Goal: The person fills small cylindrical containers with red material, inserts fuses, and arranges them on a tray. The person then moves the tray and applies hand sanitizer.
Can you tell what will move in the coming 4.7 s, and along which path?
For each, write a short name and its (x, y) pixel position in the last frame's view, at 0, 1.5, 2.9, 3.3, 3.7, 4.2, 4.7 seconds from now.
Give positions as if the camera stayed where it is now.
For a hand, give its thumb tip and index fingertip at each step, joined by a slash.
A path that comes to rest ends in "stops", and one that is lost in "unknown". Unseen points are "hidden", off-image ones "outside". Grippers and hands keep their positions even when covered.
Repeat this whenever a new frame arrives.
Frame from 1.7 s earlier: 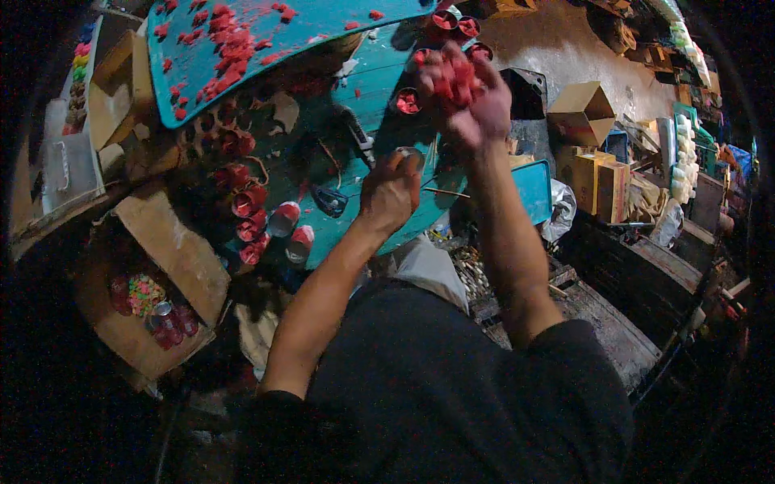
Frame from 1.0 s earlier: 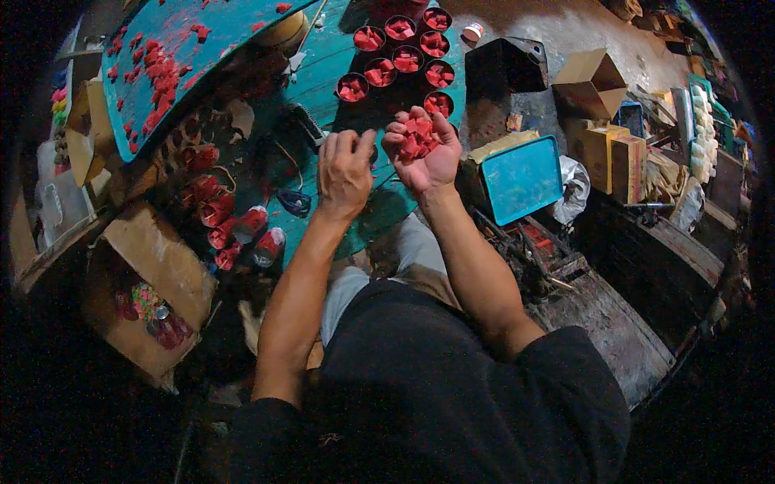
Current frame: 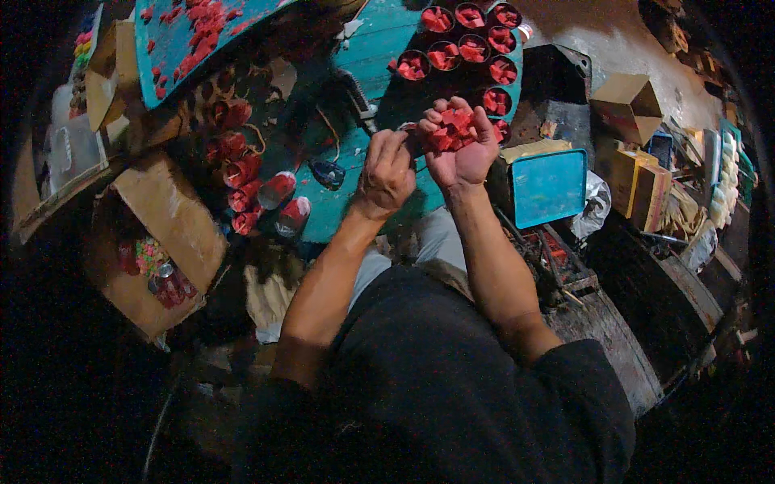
cut-open red can: (408, 136) (420, 144) (423, 146) (417, 148) (419, 143) (414, 148) (414, 148)
left hand: (403, 162)/(407, 146) (409, 145)/(411, 136) (412, 152)/(414, 140) (410, 164)/(422, 151) (415, 162)/(420, 151) (258, 103)/(231, 86) (229, 40)/(204, 41)
right hand: (484, 109)/(461, 100) (475, 126)/(458, 121) (452, 131)/(450, 122) (444, 120)/(426, 114) (443, 108)/(435, 98) (306, 15)/outside outside

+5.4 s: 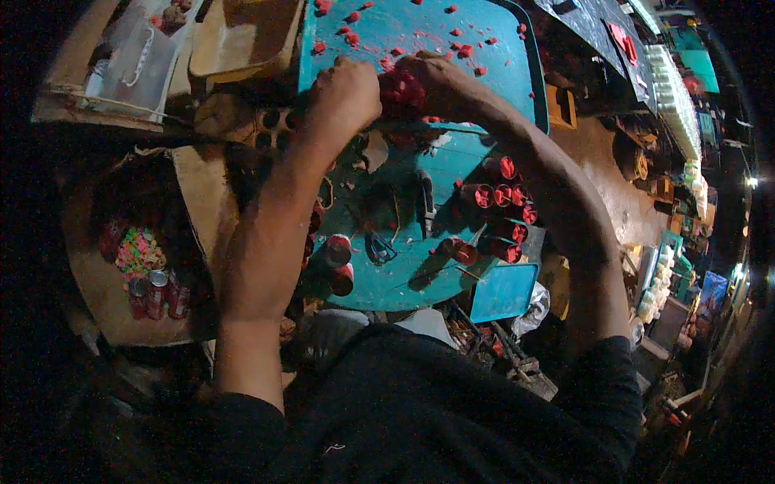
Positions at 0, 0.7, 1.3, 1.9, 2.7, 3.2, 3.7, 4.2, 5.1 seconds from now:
handful of red wax chunks: (403, 88) (472, 205) (507, 284) (484, 265) (482, 257) (477, 256) (473, 255) (481, 255) hidden
left hand: (362, 98)/(353, 82) (430, 52)/(430, 29) (439, 255)/(467, 234) (453, 251)/(461, 243) (448, 256)/(453, 245) (448, 257)/(456, 244) (437, 251)/(460, 223) (447, 262)/(458, 232) (454, 254)/(462, 246)
right hand: (408, 111)/(393, 74) (429, 31)/(393, 35) (494, 265)/(485, 265) (454, 267)/(459, 257) (461, 255)/(463, 245) (469, 262)/(471, 255) (453, 259)/(464, 252) (468, 264)/(472, 248) (471, 208)/(469, 213)

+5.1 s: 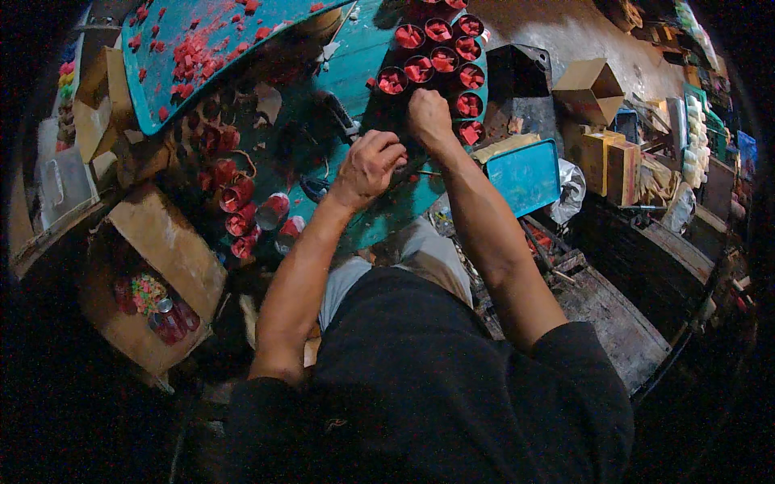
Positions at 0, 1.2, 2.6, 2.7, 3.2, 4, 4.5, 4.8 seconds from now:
cut-open red can: (398, 165) (386, 159) (398, 131) (400, 118) stops
cut-open red can: (289, 234) (289, 234) (289, 234) (289, 234) (289, 234) (289, 243) (320, 255) (327, 273)
left hand: (399, 161)/(402, 148) (355, 94)/(364, 79) (374, 194)/(366, 179) (374, 196)/(367, 182) (369, 207)/(359, 187) (313, 239)/(284, 231) (336, 270)/(313, 240) (350, 272)/(319, 239)
right hand: (414, 101)/(416, 107) (408, 187)/(415, 180) (400, 146)/(410, 117) (402, 136)/(415, 108) (411, 138)/(423, 136) (414, 201)/(414, 190) (341, 232)/(334, 229) (367, 244)/(353, 236)

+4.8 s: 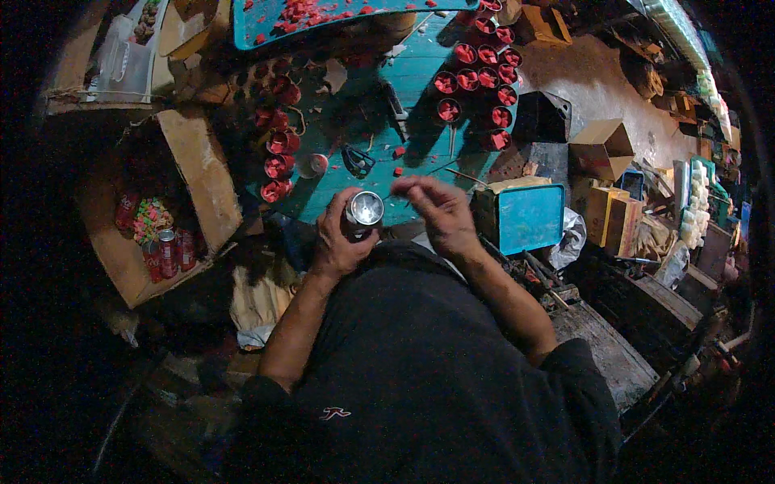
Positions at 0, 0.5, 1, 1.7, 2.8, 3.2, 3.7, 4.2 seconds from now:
cut-open red can: (362, 214) (423, 215) (458, 207) (481, 201) (381, 222) (321, 206) (341, 190) (400, 201)
blue-handled scissors: (356, 159) (356, 159) (356, 159) (356, 159) (356, 159) (349, 148) (412, 159) (454, 186)
thin wooden stick: hidden (497, 214) (514, 220) (521, 246) hidden hidden hidden hidden
left hand: (375, 230)/(358, 190) (415, 223)/(408, 185) (452, 219)/(444, 177) (473, 213)/(463, 173) (390, 250)/(386, 208) (349, 222)/(325, 191) (353, 202)/(337, 167) (391, 213)/(392, 175)
right hand: (409, 192)/(396, 185) (467, 219)/(466, 204) (488, 217)/(491, 207) (493, 222)/(500, 216) (393, 228)/(395, 216) (350, 145)/(357, 139) (406, 181)/(413, 176) (462, 212)/(463, 199)

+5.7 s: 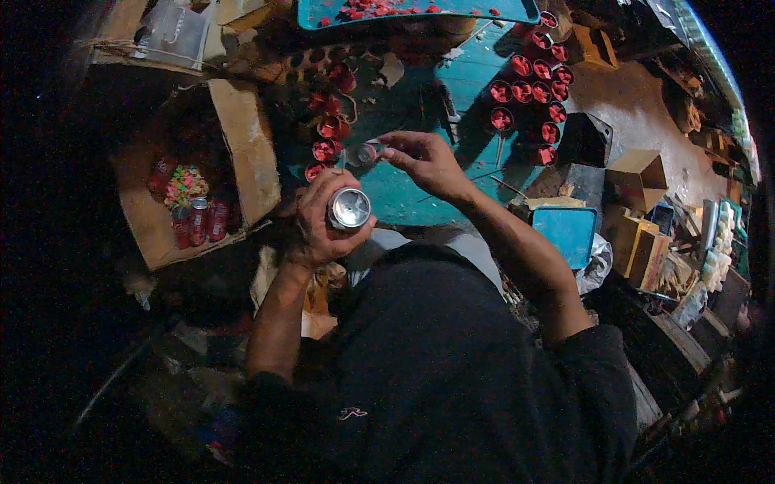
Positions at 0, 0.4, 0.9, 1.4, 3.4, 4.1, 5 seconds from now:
cut-open red can: (349, 209) (402, 204) (438, 207) (447, 209) (452, 194) (404, 203) (422, 177)
few small red wax bits: (451, 162) (451, 162) (451, 162) (451, 162) (451, 162) hidden (482, 189)
left hand: (371, 217)/(358, 182) (413, 217)/(413, 180) (451, 223)/(445, 181) (464, 225)/(454, 184) (471, 213)/(462, 179) (405, 182)/(410, 190) (398, 194)/(389, 183)
right hand: (388, 156)/(385, 139) (452, 154)/(444, 145) (472, 236)/(474, 211) (478, 239)/(473, 210) (472, 186)/(470, 180) (443, 172)/(442, 152) (480, 187)/(476, 184)

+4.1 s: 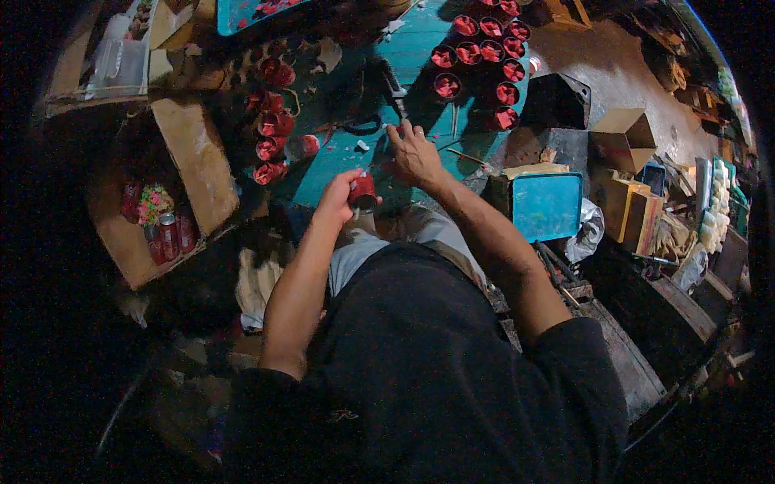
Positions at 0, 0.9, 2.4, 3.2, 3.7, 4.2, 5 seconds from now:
cut-open red can: (361, 190) (371, 161) (379, 163) stops
few small red wax bits: hidden (438, 163) (388, 164) hidden hidden hidden hidden
left hand: (358, 168)/(365, 175) (348, 182)/(339, 172) (372, 169)/(372, 162) (373, 172)/(370, 166) (373, 176)/(371, 169) (376, 173)/(373, 169) (308, 95)/(294, 77)
right hand: (397, 152)/(392, 132) (434, 163)/(431, 159) (393, 169)/(394, 153) (443, 140)/(447, 129) (420, 150)/(422, 140) (412, 172)/(408, 158) outside

